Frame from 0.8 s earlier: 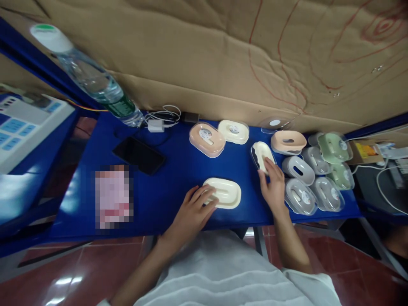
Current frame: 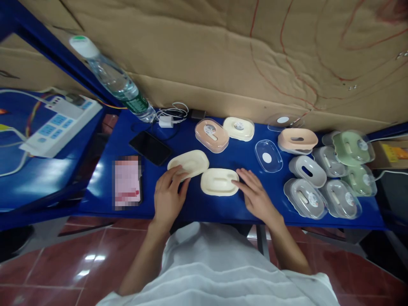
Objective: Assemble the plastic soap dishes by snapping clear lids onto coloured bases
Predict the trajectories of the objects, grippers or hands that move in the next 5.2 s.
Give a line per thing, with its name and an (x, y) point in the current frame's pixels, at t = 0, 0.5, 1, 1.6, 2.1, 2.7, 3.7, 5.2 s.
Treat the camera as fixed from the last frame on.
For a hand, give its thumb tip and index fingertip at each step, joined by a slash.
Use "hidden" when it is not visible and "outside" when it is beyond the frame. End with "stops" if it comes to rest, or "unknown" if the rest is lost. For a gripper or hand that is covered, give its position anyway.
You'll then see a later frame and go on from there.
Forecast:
cream oval soap dish base: (220, 182) (220, 182) (220, 185) (219, 199) (210, 193) hidden hidden hidden
clear lid with sticker: (238, 128) (238, 128) (237, 130) (232, 172) (234, 168) (234, 168) (232, 176) (180, 165)
pink slotted soap dish body: (298, 140) (298, 140) (298, 140) (298, 140) (299, 135) (212, 192) (204, 195) (180, 169)
cream oval soap dish base: (238, 129) (238, 129) (235, 131) (233, 139) stops
left hand: (188, 179)/(188, 174) (212, 197)/(217, 193) (212, 197)/(215, 196) (210, 210)/(212, 209) (200, 209)/(205, 204) (207, 211)/(214, 195) (201, 207)/(197, 186) (183, 182)/(167, 164)
right hand: (247, 189)/(231, 178) (267, 138)/(269, 123) (239, 137)/(240, 124) (245, 189)/(238, 174) (301, 144)/(299, 141) (219, 211)/(205, 200) (240, 193)/(240, 178) (230, 197)/(225, 182)

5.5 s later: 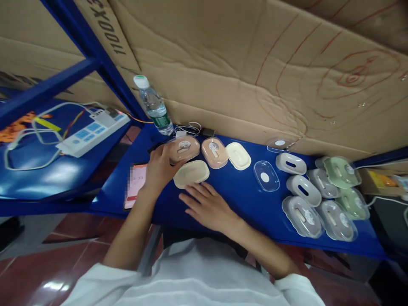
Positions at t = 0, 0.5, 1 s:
cream oval soap dish base: (191, 173) (194, 171) (218, 199)
grey slotted soap dish body: (291, 164) (291, 164) (273, 169)
left hand: (186, 159)/(176, 143) (194, 192)/(197, 181) (207, 210)/(216, 200)
right hand: (191, 213)/(185, 200) (272, 175)/(270, 165) (264, 178)/(264, 170)

